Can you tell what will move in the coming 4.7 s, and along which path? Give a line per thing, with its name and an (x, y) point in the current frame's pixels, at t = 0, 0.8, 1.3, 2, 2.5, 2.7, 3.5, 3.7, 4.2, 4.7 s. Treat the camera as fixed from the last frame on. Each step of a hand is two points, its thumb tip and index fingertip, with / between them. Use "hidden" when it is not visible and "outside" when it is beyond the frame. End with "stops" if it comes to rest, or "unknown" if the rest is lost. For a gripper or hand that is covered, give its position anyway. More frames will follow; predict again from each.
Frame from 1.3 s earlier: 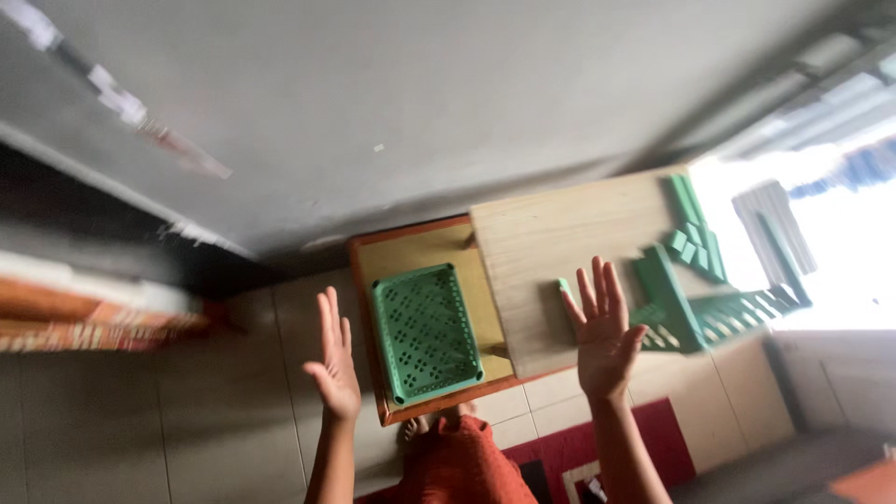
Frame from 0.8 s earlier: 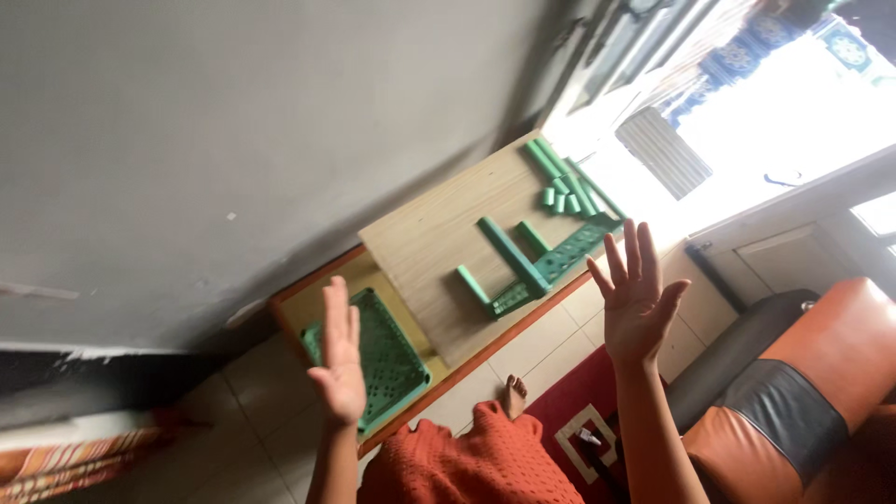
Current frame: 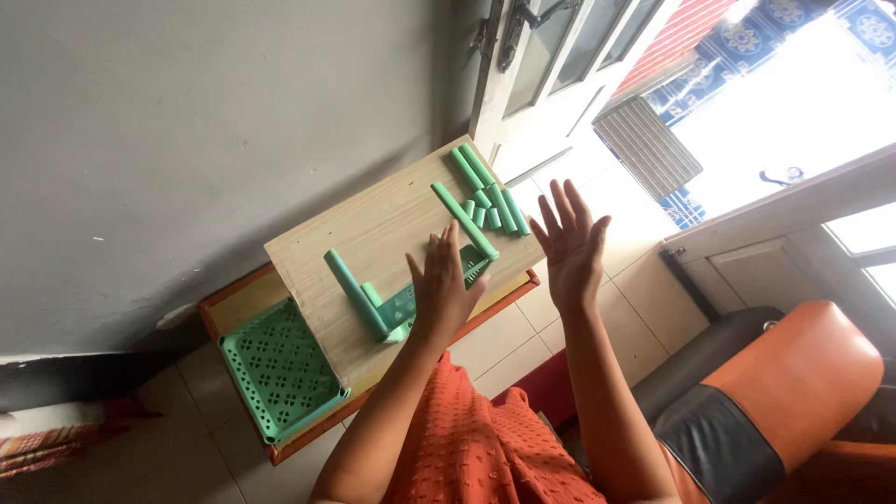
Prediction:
green perforated plastic tray with legs: (409, 302) (394, 268) (399, 266) (398, 277) (398, 290) (398, 299) (406, 294) stops
long green plastic tube: (463, 220) (474, 206) (479, 213) (467, 222) (460, 221) (459, 223) (474, 224) (471, 223) (490, 220) (509, 255)
left hand: (487, 274)/(450, 221) (439, 245)/(454, 240) (434, 249)/(452, 250) (444, 278)/(460, 283) (442, 294)/(458, 292) (446, 296)/(462, 295) (461, 293)/(477, 306) (462, 295)/(478, 308) (468, 290)/(478, 297) (468, 281)/(474, 284)
right hand: (605, 220)/(567, 183) (466, 186)/(459, 199) (481, 181)/(466, 205) (470, 188)/(457, 219) (460, 192)/(450, 223) (458, 192)/(446, 224) (474, 195)/(460, 219) (469, 198)/(455, 223) (485, 201)/(479, 211) (504, 246)/(507, 252)

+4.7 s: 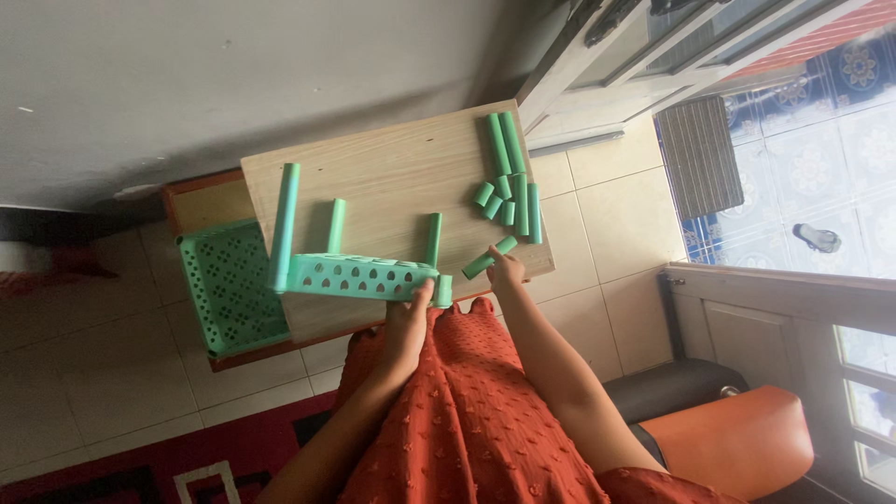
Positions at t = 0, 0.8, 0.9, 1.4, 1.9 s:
green perforated plastic tray with legs: (358, 279) (364, 286) (359, 283) (352, 252) (346, 249)
left hand: (424, 283)/(432, 285) (349, 283)/(352, 276) (314, 269)/(325, 267) (404, 270)/(411, 277) (429, 283)/(443, 285)
right hand: (490, 243)/(491, 249) (468, 246)/(464, 248) (474, 242)/(466, 249) (478, 211)/(473, 234) (468, 206)/(459, 234)

